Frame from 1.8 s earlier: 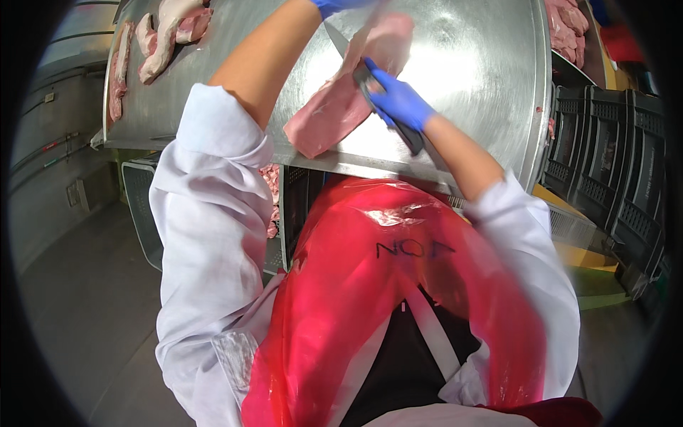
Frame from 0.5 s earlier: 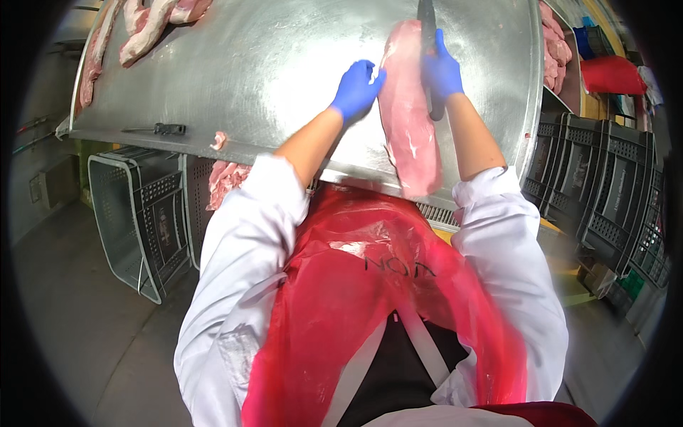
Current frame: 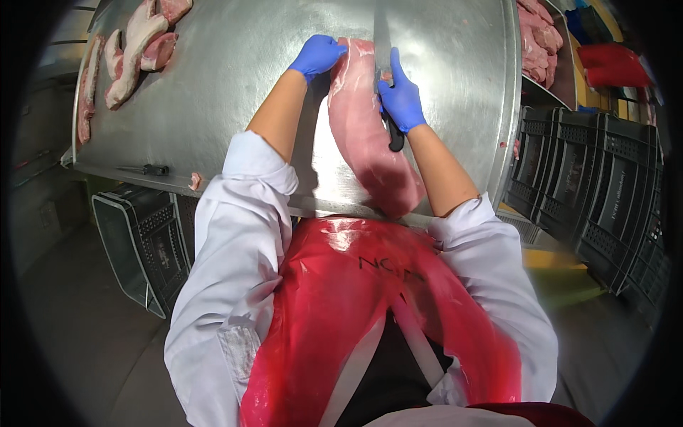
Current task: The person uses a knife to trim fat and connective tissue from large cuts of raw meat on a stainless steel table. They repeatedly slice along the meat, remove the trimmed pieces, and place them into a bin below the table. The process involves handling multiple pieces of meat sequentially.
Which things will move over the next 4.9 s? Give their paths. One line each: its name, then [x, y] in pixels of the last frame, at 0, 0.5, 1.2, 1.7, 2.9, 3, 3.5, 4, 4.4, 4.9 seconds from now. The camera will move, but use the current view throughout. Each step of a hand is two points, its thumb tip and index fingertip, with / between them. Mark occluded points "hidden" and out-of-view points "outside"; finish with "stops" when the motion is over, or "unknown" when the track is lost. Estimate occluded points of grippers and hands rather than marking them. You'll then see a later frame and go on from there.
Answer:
large black-handled knife: [385, 75] [375, 57] [361, 76] [351, 75] [409, 130] [426, 126] [379, 146] [441, 222] [497, 223] [490, 199]
lean pink pork loin: [368, 133] [363, 133] [370, 135] [367, 133] [376, 131] [381, 128] [368, 127] [336, 110] hidden hidden
lean pork loin half: hidden hidden hidden hidden hidden hidden hidden [416, 135] [416, 135] [417, 151]
left hand: [344, 50]/[335, 58] [338, 52]/[334, 59] [351, 55]/[345, 59] [341, 51]/[338, 53] [351, 104]/[378, 87] [345, 111]/[363, 94] [351, 123]/[349, 111] [331, 88]/[345, 68] [449, 90]/[437, 64] [413, 151]/[398, 132]
right hand: [383, 83]/[398, 49] [372, 58]/[382, 26] [366, 83]/[356, 55] [367, 84]/[344, 57] [392, 155]/[423, 135] [408, 143]/[435, 126] [384, 174]/[393, 138] [427, 247]/[453, 222] [486, 238]/[510, 223] [482, 211]/[502, 185]

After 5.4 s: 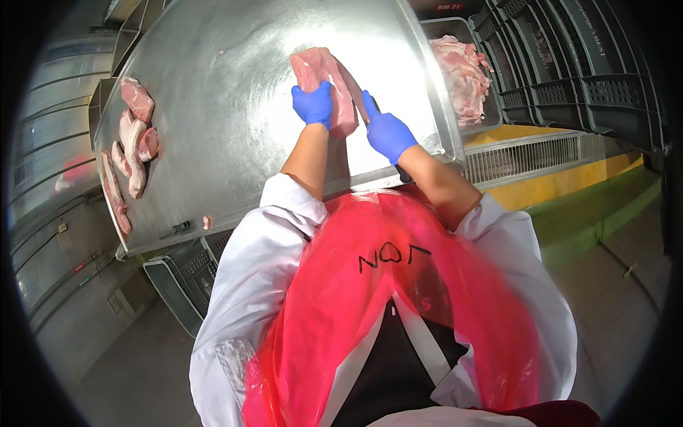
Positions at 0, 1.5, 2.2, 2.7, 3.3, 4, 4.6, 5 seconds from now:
large black-handled knife: [364, 112] [472, 148] [338, 90] [304, 98] [326, 98] [437, 126] [405, 81] [290, 30]
long fat-covered pork loin: [133, 156] [133, 156] [133, 156] [136, 159] [169, 174] [255, 120] [267, 105] [269, 98]
left hand: [328, 81]/[307, 86] [340, 102]/[343, 94] [227, 253]/[218, 250] [152, 150]/[133, 147] [196, 168]/[192, 153] [293, 119]/[279, 90] [247, 48]/[225, 47] [268, 37]/[242, 27]
right hand: [374, 124]/[369, 91] [467, 177]/[482, 146] [359, 116]/[350, 81] [304, 112]/[308, 84] [324, 114]/[335, 91] [433, 137]/[455, 116] [399, 102]/[410, 80] [284, 30]/[291, 9]

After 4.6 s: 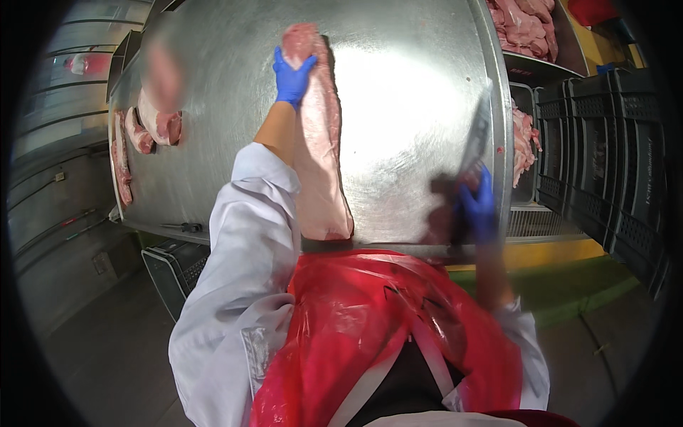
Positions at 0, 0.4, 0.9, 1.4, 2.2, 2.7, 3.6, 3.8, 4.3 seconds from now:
large black-handled knife: [473, 160] [366, 56] [360, 64] [355, 143] [355, 139] [364, 265] [493, 206] [477, 178] [323, 127]
long fat-covered pork loin: [318, 133] [326, 131] [327, 130] [326, 130] [322, 135] [317, 141] [319, 151] stops
short curved meat strip: hidden hidden hidden hidden hidden hidden [340, 89] [300, 81] [229, 95]
left hand: [310, 59]/[281, 47] [338, 55]/[310, 32] [339, 54]/[310, 31] [321, 30]/[284, 23] [326, 137]/[312, 106] [327, 118]/[306, 91] [334, 101]/[316, 80] [295, 94]/[293, 93] [195, 98]/[191, 94]
right hand: [461, 182]/[476, 158] [361, 55]/[373, 30] [348, 59]/[358, 31] [363, 153]/[368, 117] [348, 140]/[352, 105] [374, 274]/[373, 242] [490, 231]/[508, 192] [472, 207]/[484, 163] [345, 131]/[321, 110]

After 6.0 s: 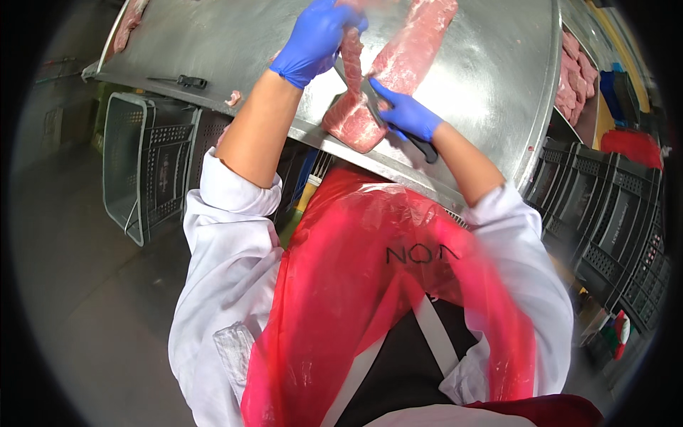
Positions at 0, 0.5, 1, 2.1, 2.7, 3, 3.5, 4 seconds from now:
large black-handled knife: [379, 109] [396, 161] [344, 144] [346, 63] [385, 57] [425, 5] [420, 46] [445, 58]
long fat-covered pork loin: [395, 73] [395, 73] [395, 73] [395, 73] [395, 73] [395, 73] [385, 46] [386, 64]
long meat trimming strip: [351, 59] [306, 67] [231, 128] hidden hidden hidden hidden hidden
small meat trimming: hidden hidden hidden [313, 101] [209, 142] hidden hidden hidden
left hand: [349, 22]/[353, 21] outside [36, 161]/[42, 117] [306, 113]/[301, 101] [203, 150]/[197, 144] [251, 140]/[245, 123] [335, 104]/[333, 89] [377, 27]/[369, 27]
right hand: [391, 116]/[376, 84] [395, 156]/[372, 124] [350, 147]/[321, 123] [354, 71]/[341, 42] [381, 64]/[384, 34] [418, 8]/outside [417, 50]/[419, 23] [441, 66]/[459, 38]

